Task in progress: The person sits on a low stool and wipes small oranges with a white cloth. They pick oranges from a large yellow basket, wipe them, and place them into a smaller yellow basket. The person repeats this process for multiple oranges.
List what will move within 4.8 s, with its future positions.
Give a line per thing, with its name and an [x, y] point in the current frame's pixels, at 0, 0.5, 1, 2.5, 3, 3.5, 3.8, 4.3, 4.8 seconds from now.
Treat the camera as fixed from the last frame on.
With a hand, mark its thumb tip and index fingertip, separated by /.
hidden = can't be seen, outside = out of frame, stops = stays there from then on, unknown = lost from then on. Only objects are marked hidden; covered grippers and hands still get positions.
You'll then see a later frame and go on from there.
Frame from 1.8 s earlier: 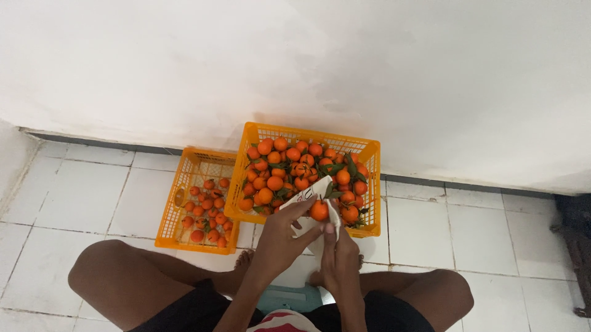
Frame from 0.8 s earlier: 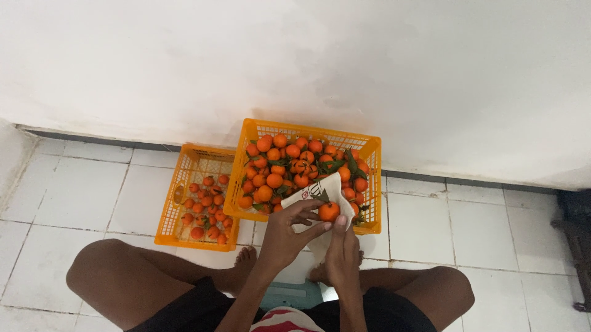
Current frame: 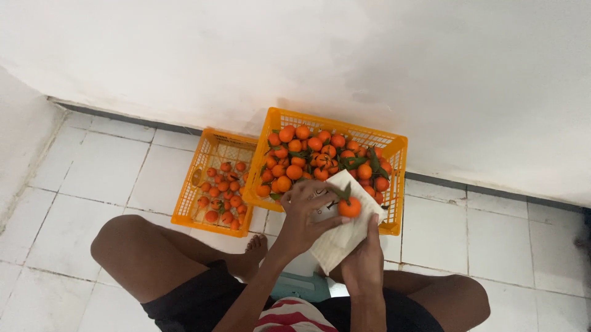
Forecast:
white cloth with printed lettering: [342, 224] [335, 227] [334, 231] hidden hidden [365, 204] [394, 225] [418, 249] [419, 264]
small orange with a leaf: [350, 207] [347, 206] [340, 199] [215, 201] hidden hidden hidden hidden hidden
left hand: [348, 221]/[345, 199] [348, 220]/[344, 199] [341, 210]/[336, 192] [235, 212]/[230, 207] [231, 206]/[222, 197] [202, 159]/[188, 149] [211, 113]/[206, 103] [362, 172]/[366, 160] [360, 172]/[367, 161]

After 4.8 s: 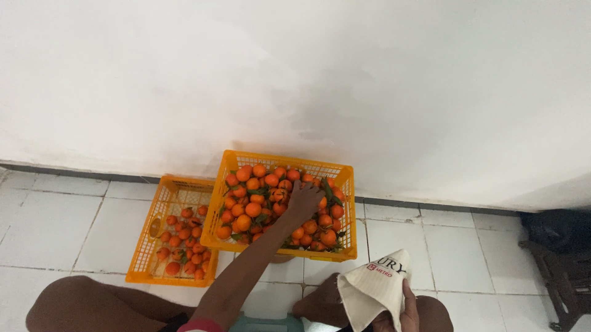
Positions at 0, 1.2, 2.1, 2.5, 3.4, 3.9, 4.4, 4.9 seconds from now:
white cloth with printed lettering: [376, 287] [324, 260] [323, 249] [316, 246] [313, 239] [305, 233] [299, 229] [299, 238]
small orange with a short stem: [321, 201] [309, 219] [308, 232] [305, 226] [302, 232] [298, 232] [293, 231] [291, 230]
left hand: [316, 206]/[321, 194] [317, 225]/[312, 209] [312, 244]/[306, 221] [310, 239]/[303, 216] [308, 247]/[301, 220] [303, 244]/[298, 220] [300, 243]/[294, 219] [297, 244]/[294, 218]
right hand: [404, 279]/[385, 272] [329, 265]/[332, 266] [316, 263]/[317, 255] [318, 254]/[321, 232] [315, 252]/[322, 231] [315, 260]/[316, 224] [312, 256]/[306, 222] [311, 259]/[305, 227]

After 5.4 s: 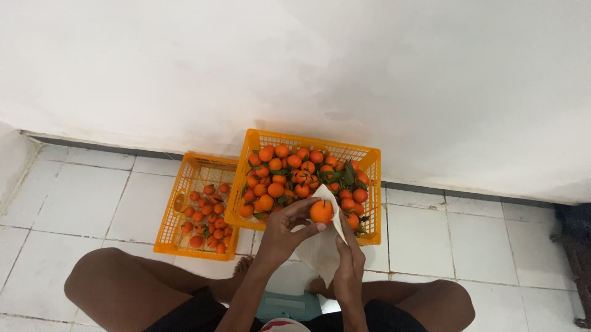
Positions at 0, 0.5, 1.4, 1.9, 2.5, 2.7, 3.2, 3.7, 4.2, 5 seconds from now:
white cloth with printed lettering: [327, 234] [337, 233] [326, 228] [329, 238] [322, 231] [323, 235] [325, 229] [322, 230] [327, 213] [339, 201]
small orange with a short stem: [321, 212] [322, 212] [310, 204] [316, 210] [312, 209] [315, 214] [312, 209] [310, 211] [296, 202] [298, 202]
left hand: [325, 227]/[323, 201] [324, 226]/[320, 197] [310, 216]/[305, 190] [316, 220]/[313, 197] [311, 214]/[309, 199] [315, 218]/[313, 201] [307, 216]/[313, 202] [304, 216]/[313, 204] [292, 206]/[296, 191] [295, 208]/[296, 190]
right hand: [340, 237]/[341, 210] [353, 225]/[339, 212] [321, 240]/[322, 229] [338, 212]/[336, 206] [337, 206]/[332, 212] [338, 205]/[333, 211] [340, 210]/[351, 204] [321, 215]/[322, 210] [350, 211]/[348, 215] [363, 206]/[366, 208]

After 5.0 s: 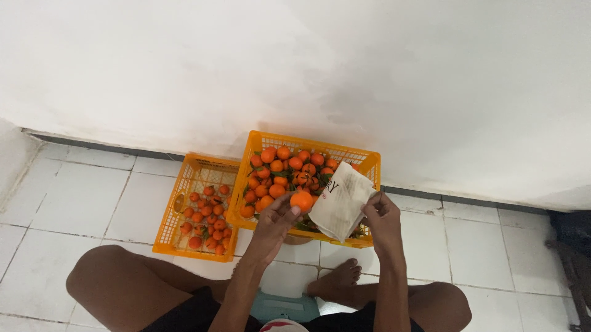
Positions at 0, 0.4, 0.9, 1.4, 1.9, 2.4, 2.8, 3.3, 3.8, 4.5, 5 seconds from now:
white cloth with printed lettering: [341, 202] [327, 211] [334, 207] [323, 202] [322, 211] [318, 212] [318, 205] [319, 206] [318, 214] [316, 203] [319, 213]
small orange with a short stem: [301, 202] [319, 206] [321, 209] [318, 216] [309, 217] [306, 220] [310, 211] [314, 217] [307, 209] [318, 221] [307, 211]
left hand: [298, 207]/[299, 190] [319, 218]/[316, 197] [321, 221]/[319, 198] [317, 227]/[320, 199] [308, 228]/[314, 200] [305, 231]/[312, 203] [316, 224]/[310, 199] [320, 230]/[317, 202] [314, 226]/[309, 198] [323, 236]/[321, 204] [312, 229]/[308, 200]
right hand: [364, 207]/[367, 210] [332, 220]/[337, 222] [334, 220]/[334, 219] [341, 229]/[331, 205] [339, 234]/[324, 215] [338, 234]/[319, 213] [328, 232]/[320, 208] [332, 234]/[322, 209] [332, 239]/[318, 214] [334, 233]/[329, 209] [331, 237]/[322, 212]

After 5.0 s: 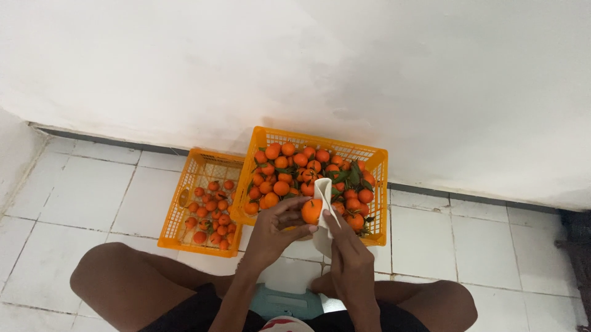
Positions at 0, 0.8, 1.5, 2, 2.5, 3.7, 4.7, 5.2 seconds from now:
white cloth with printed lettering: [324, 213] [320, 224] [326, 209] [322, 206] [321, 201] [329, 205] [320, 205] [315, 204]
small orange with a short stem: [312, 211] [311, 207] [318, 208] [323, 220] [320, 215] [323, 213] [312, 215] [308, 210]
right hand: [336, 238]/[327, 213] [332, 238]/[325, 211] [333, 231]/[329, 207] [340, 229]/[334, 203] [334, 228]/[333, 202] [337, 238]/[336, 211] [329, 239]/[316, 212] [328, 239]/[323, 212]

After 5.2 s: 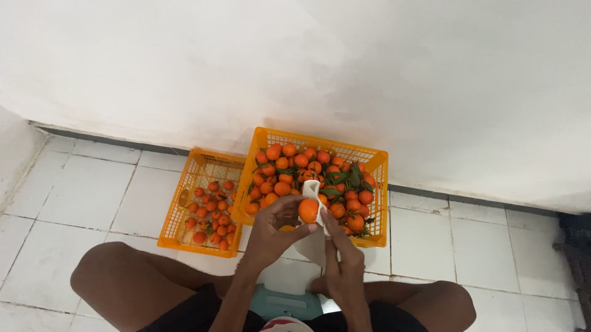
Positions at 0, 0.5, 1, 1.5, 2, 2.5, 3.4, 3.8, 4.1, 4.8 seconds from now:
white cloth with printed lettering: [316, 205] [317, 201] [327, 204] [328, 207] [328, 205] [337, 202] [330, 230] [338, 230] [336, 208] [336, 207]
small orange with a short stem: [308, 210] [313, 215] [313, 214] [315, 218] [317, 214] [322, 212] [326, 211] [329, 212] [338, 222] [322, 218]
left hand: [316, 228]/[311, 201] [321, 224]/[320, 202] [308, 213]/[314, 206] [311, 211]/[308, 222] [307, 209]/[311, 215] [308, 212]/[321, 210] [320, 221]/[319, 197] [326, 225]/[325, 200] [335, 236]/[336, 208] [330, 234]/[318, 200]
right hand: [328, 239]/[323, 212] [332, 234]/[327, 208] [331, 242]/[326, 219] [339, 253]/[324, 221] [333, 263]/[325, 225] [342, 240]/[332, 220] [345, 229]/[343, 208] [350, 225]/[344, 205] [353, 229]/[348, 204] [342, 237]/[327, 217]

